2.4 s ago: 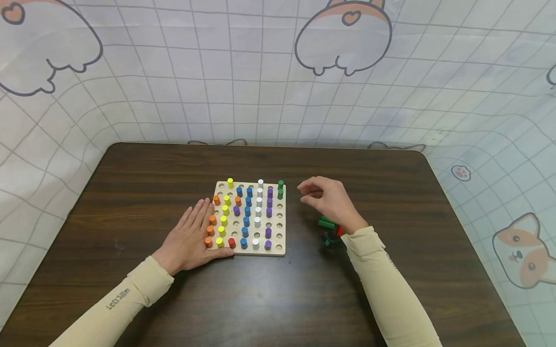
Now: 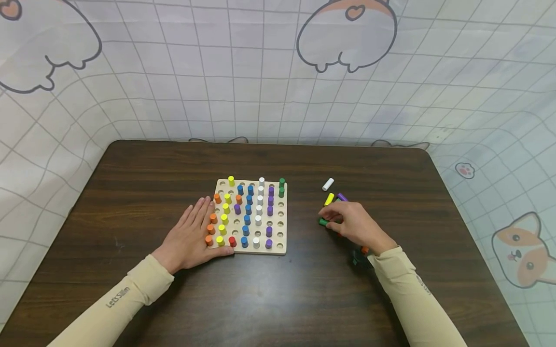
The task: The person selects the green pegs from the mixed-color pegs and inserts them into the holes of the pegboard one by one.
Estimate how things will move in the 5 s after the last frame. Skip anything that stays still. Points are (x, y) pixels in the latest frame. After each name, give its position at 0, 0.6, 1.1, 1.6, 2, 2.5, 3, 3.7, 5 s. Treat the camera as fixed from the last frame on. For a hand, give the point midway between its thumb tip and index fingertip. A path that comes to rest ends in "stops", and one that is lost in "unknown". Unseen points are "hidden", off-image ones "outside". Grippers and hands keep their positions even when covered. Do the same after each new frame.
green peg: (325, 223) (321, 230) (319, 234) (316, 232) (310, 223) (297, 209) (287, 193) (284, 194) (282, 201)
right hand: (321, 220) (318, 227) (314, 235) (312, 232) (306, 224) (294, 210) (285, 193) (282, 195) (283, 199)

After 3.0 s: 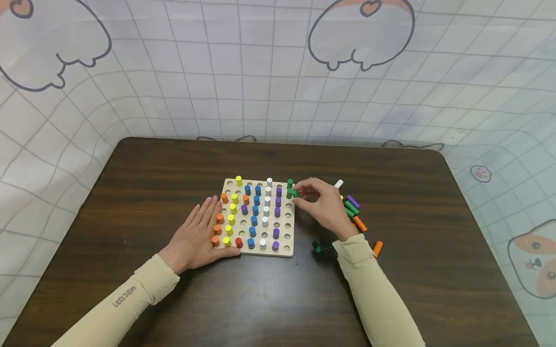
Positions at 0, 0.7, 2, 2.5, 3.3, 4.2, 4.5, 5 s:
right hand: (293, 194) (290, 196) (290, 200) (301, 198) (319, 204) (330, 215) stops

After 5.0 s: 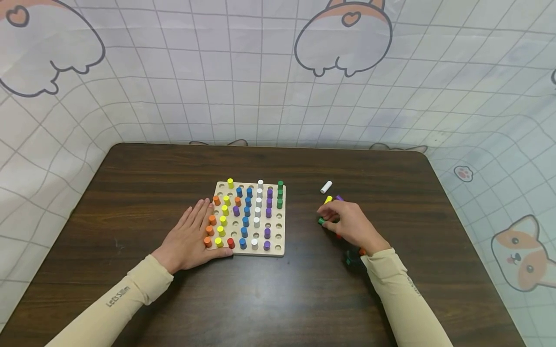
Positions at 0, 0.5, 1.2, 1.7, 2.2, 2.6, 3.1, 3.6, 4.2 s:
green peg: (323, 223) (317, 224) (312, 225) (305, 218) (294, 205) (290, 201) (287, 206) (283, 209) (281, 211)
right hand: (318, 218) (312, 222) (307, 226) (300, 218) (290, 206) (287, 202) (283, 206) (280, 209) (278, 210)

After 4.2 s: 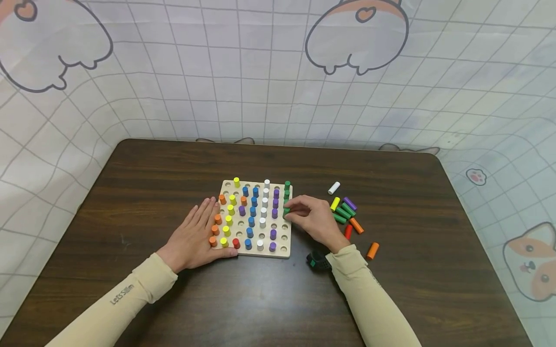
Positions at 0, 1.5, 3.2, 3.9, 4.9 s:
green peg: (340, 219) (340, 219) (340, 219) (332, 219) (323, 222)
right hand: (284, 211) (300, 206) (332, 211) (328, 216) (318, 222)

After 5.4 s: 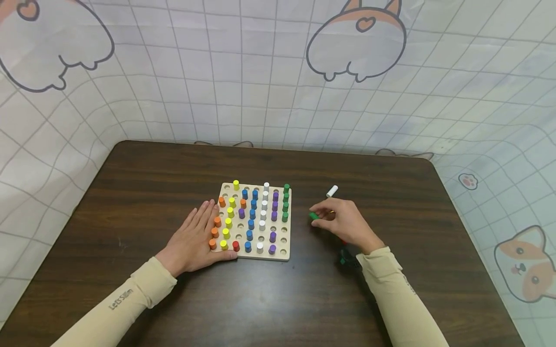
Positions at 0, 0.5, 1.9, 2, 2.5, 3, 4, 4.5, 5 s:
green peg: (314, 216) (306, 212) (289, 221) (288, 222) (286, 225) stops
right hand: (309, 217) (303, 213) (287, 221) (286, 222) (283, 224) (283, 225) (296, 220) (302, 217) (311, 215)

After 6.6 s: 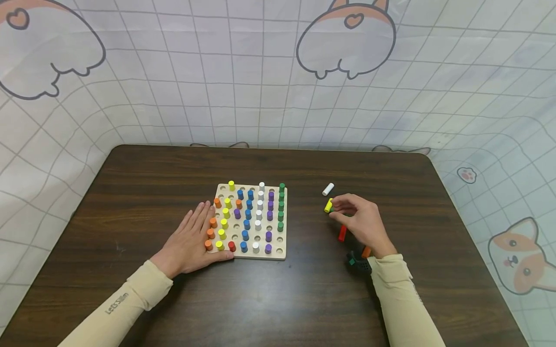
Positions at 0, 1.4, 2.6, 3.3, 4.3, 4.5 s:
green peg: (334, 213) (335, 212) (329, 219) (325, 223) (314, 220) (312, 219)
right hand: (328, 209) (331, 211) (324, 218) (319, 221) (310, 219) (309, 219)

